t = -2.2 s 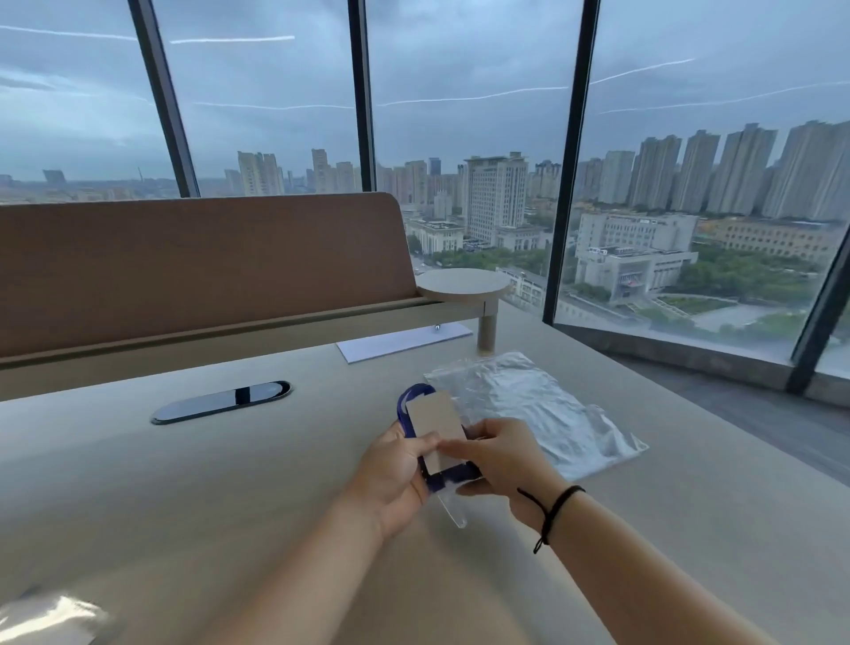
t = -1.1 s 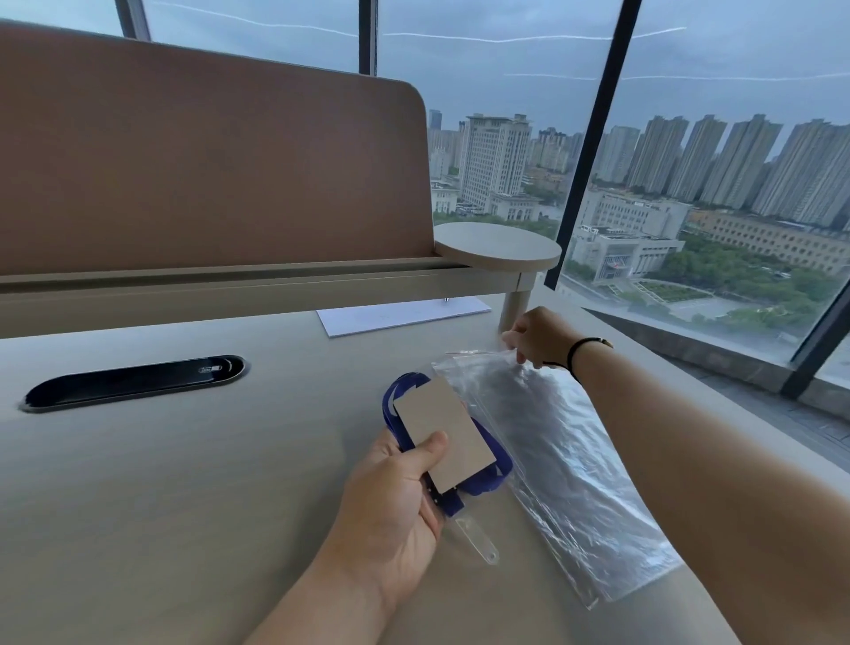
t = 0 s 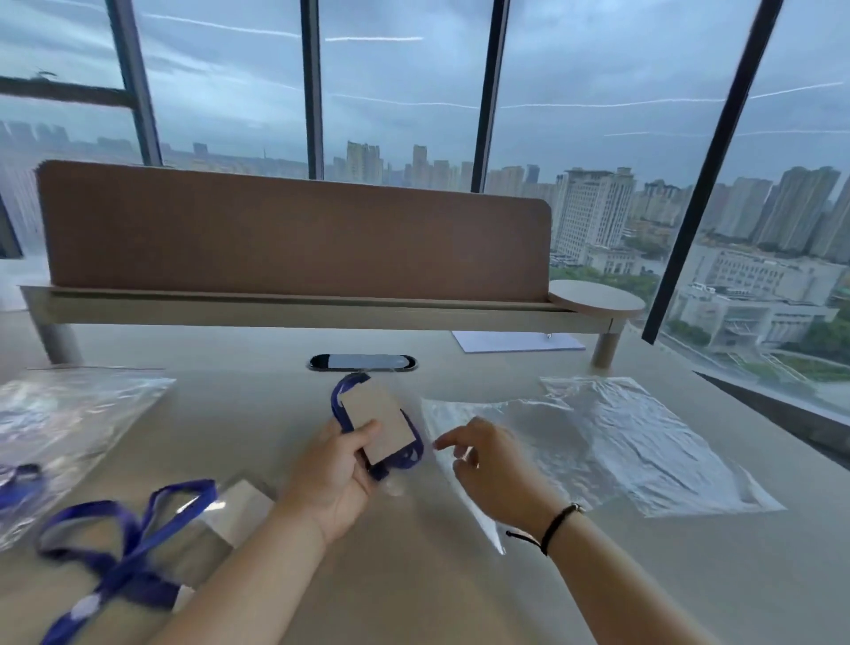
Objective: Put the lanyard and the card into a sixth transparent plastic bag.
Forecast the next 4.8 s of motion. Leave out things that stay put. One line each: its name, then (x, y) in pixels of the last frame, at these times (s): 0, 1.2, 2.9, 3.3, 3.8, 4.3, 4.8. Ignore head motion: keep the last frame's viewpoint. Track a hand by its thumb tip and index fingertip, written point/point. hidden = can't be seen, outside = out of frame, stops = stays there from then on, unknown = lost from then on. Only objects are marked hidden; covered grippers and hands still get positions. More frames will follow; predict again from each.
blue lanyard bundled with card: (377, 423) (387, 529) hidden (429, 443) (449, 467) (397, 500) (422, 503)
transparent zip bag: (521, 452) (414, 462) hidden (408, 484) (375, 545) (322, 549) (326, 478)
left hand: (380, 425)/(382, 404) (326, 546)/(382, 515) unknown
right hand: (468, 455)/(429, 444) (418, 491)/(416, 467) unknown

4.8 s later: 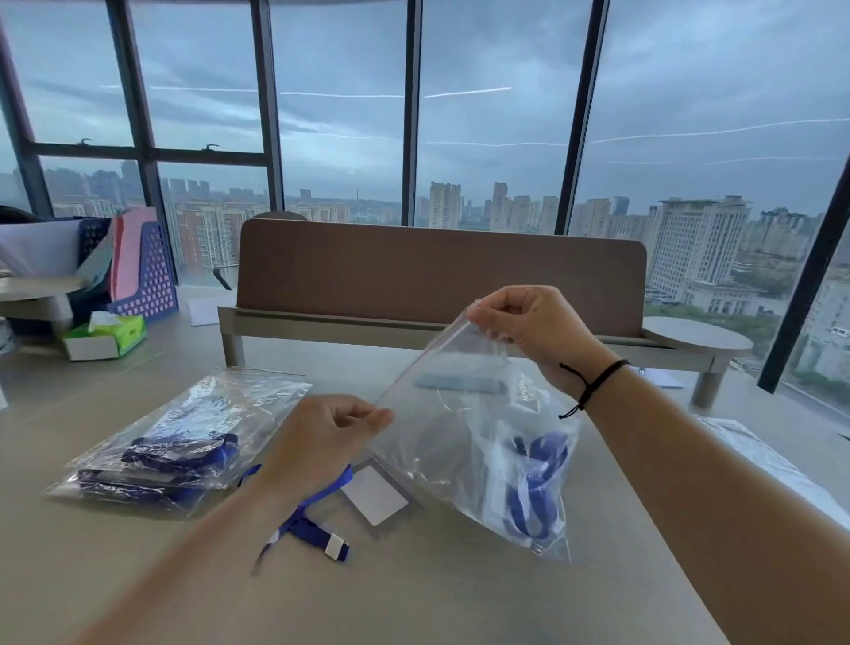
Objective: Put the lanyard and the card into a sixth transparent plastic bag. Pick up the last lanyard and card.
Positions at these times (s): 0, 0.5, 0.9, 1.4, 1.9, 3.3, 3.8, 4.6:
blue lanyard bundled with card: (534, 485) (411, 517) (206, 481) (111, 455) (186, 465) (152, 459) stops
transparent zip bag: (485, 439) (403, 411) (233, 369) (151, 368) (216, 409) (169, 423) (193, 432) (193, 432)
blue lanyard: (300, 519) (300, 519) (300, 519) (300, 519) (300, 519) (300, 519) (319, 503) (377, 506)
card in clear holder: (375, 495) (375, 495) (375, 495) (375, 495) (375, 495) (375, 495) (389, 495) (480, 513)
left hand: (391, 411)/(389, 419) (290, 308)/(287, 296) (117, 246)/(119, 239) (84, 248)/(82, 251) (214, 358)/(196, 336) (264, 409)/(265, 388) (356, 531)/(354, 475) (385, 539)/(392, 471)
right hand: (468, 314)/(470, 317) (453, 258)/(464, 270) (317, 242)/(326, 254) (235, 264)/(244, 275) (283, 318)/(285, 324) (274, 408)/(271, 405) (374, 520)/(398, 475) (485, 550)/(498, 491)

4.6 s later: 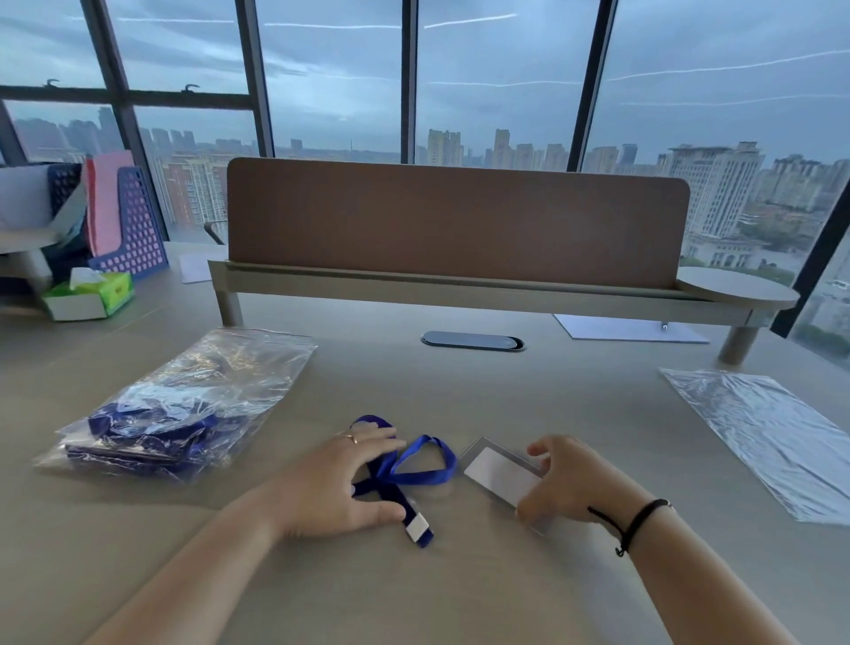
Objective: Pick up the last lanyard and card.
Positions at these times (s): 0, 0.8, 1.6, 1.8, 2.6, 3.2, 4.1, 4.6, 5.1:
blue lanyard: (396, 472) (410, 456) (428, 422) (423, 416) (523, 390) (668, 380) (661, 373) (647, 365) (463, 398)
card in clear holder: (505, 477) (453, 469) (426, 469) (427, 465) (562, 418) (701, 401) (695, 401) (690, 396) (491, 432)
transparent zip bag: (770, 436) (770, 436) (770, 436) (770, 436) (770, 436) (770, 436) (784, 484) (795, 451) (622, 438)
left hand: (408, 509)/(411, 436) (408, 454)/(401, 432) (412, 439)/(428, 433) (409, 442)/(420, 432) (539, 403)/(549, 405) (673, 384)/(690, 383) (673, 381)/(683, 375) (659, 378)/(678, 373) (474, 408)/(489, 405)
right hand: (516, 518)/(524, 454) (485, 470)/(480, 468) (437, 485)/(434, 466) (435, 485)/(433, 465) (586, 424)/(578, 432) (746, 396)/(739, 410) (722, 377)/(714, 377) (673, 387)/(665, 386) (533, 444)/(519, 430)

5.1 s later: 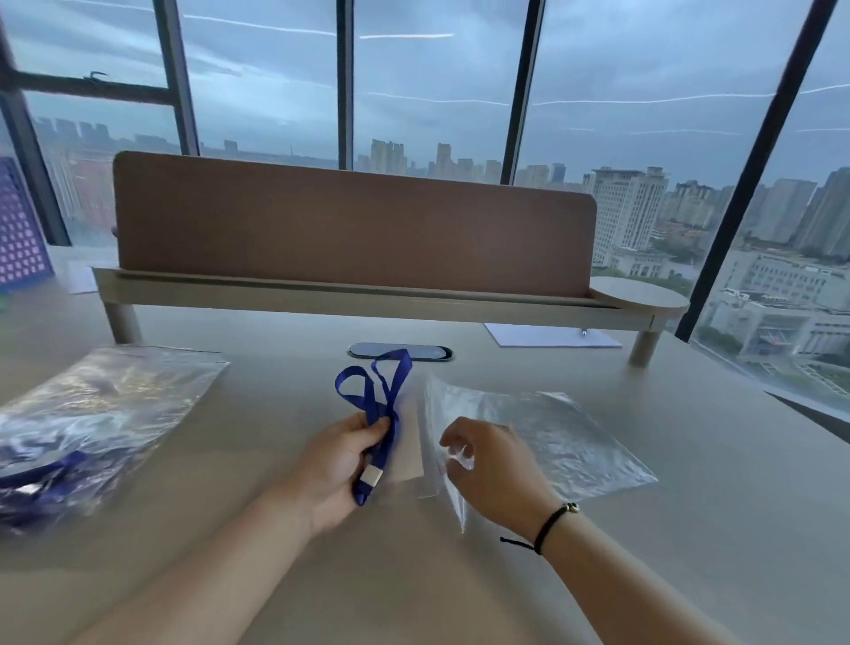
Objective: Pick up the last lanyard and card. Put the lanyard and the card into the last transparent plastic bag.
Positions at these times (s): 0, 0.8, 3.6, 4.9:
blue lanyard: (376, 415) (357, 446) (543, 441) (462, 479)
card in clear holder: (405, 450) (376, 488) (555, 484) (511, 499)
transparent zip bag: (538, 446) (452, 435) (541, 458) (443, 500)
left hand: (391, 424)/(407, 420) (366, 457)/(381, 452) (407, 421)/(425, 438) (391, 428)/(392, 426)
right hand: (452, 458)/(439, 445) (431, 469)/(433, 455) (446, 448)/(440, 429) (397, 397)/(405, 398)

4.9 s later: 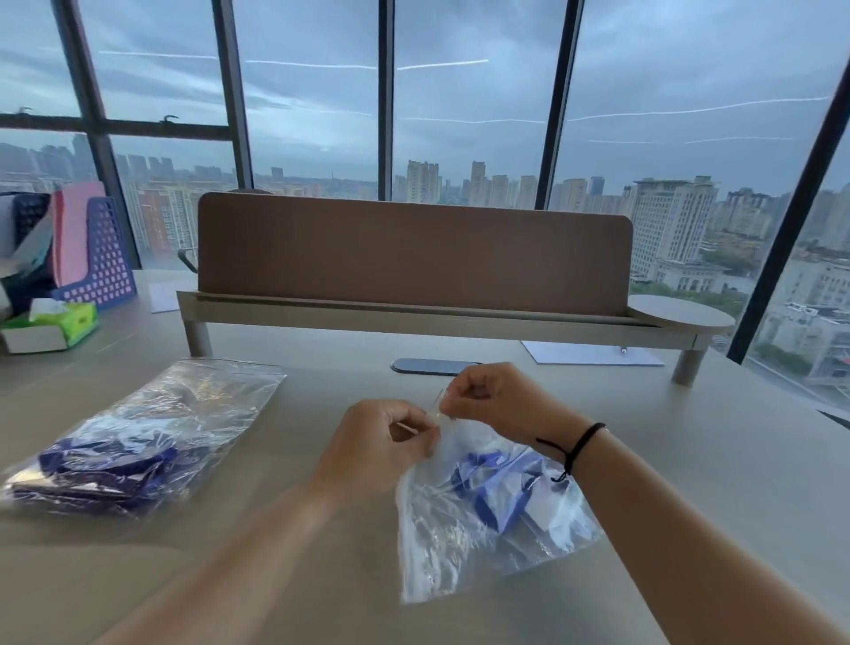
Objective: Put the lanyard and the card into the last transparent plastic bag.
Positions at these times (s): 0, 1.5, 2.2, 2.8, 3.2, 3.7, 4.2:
blue lanyard: (502, 485) (214, 501) (113, 425) (159, 452) (151, 443) (156, 441) (131, 432)
card in clear holder: (549, 505) (186, 525) (75, 447) (107, 464) (105, 454) (101, 463) (78, 465)
transparent zip bag: (485, 505) (259, 407) (161, 386) (179, 448) (166, 438) (161, 446) (139, 424)
stack of bagged lanyards: (143, 447) (143, 447) (143, 447) (143, 447) (144, 455) (144, 458) (123, 437)
left hand: (436, 437)/(438, 435) (166, 378)/(176, 373) (122, 306)/(123, 312) (171, 379)/(142, 387) (162, 380)/(133, 390) (155, 389)/(143, 396) (121, 351)/(121, 346)
right hand: (442, 409)/(448, 410) (353, 282)/(353, 281) (253, 297)/(251, 299) (272, 372)/(278, 367) (243, 363)/(251, 365) (228, 381)/(243, 387) (204, 373)/(196, 387)

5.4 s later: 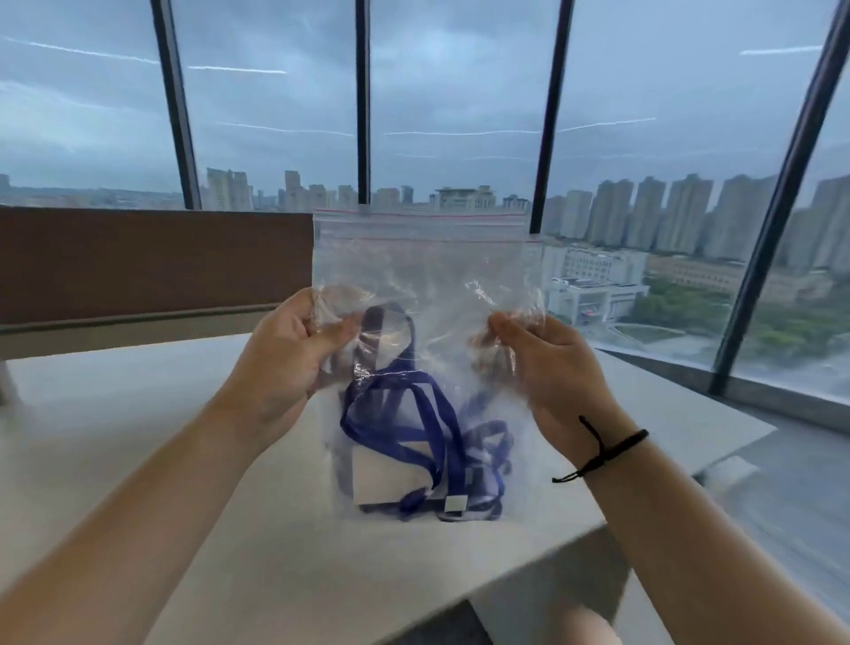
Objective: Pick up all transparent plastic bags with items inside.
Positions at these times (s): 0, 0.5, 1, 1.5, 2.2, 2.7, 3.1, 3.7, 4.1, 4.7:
blue lanyard: (405, 439) (569, 426) (696, 278) outside outside (830, 200) (741, 207) (583, 207) (516, 216) (445, 217)
card in clear holder: (392, 475) (562, 440) (691, 274) outside outside (836, 194) (750, 205) (588, 210) (520, 220) (449, 223)
transparent zip bag: (428, 379) (589, 384) (724, 236) outside outside (837, 176) (741, 184) (583, 188) (515, 194) (443, 193)
stack of bagged lanyards: (432, 388) (588, 395) (717, 264) outside outside (828, 193) (734, 196) (580, 195) (510, 203) (436, 205)
left hand: (363, 318)/(371, 303) (537, 332)/(543, 318) (660, 217)/(666, 202) outside outside (790, 169)/(793, 162) (714, 178)/(709, 178) (568, 185)/(567, 185) (504, 190)/(504, 189) (438, 189)/(440, 186)
right hand: (492, 317)/(485, 331) (655, 343)/(642, 350) (801, 212)/(785, 219) outside outside outside (757, 177)/(755, 177) (589, 181)/(587, 184) (515, 189)/(514, 192) (435, 188)/(436, 192)

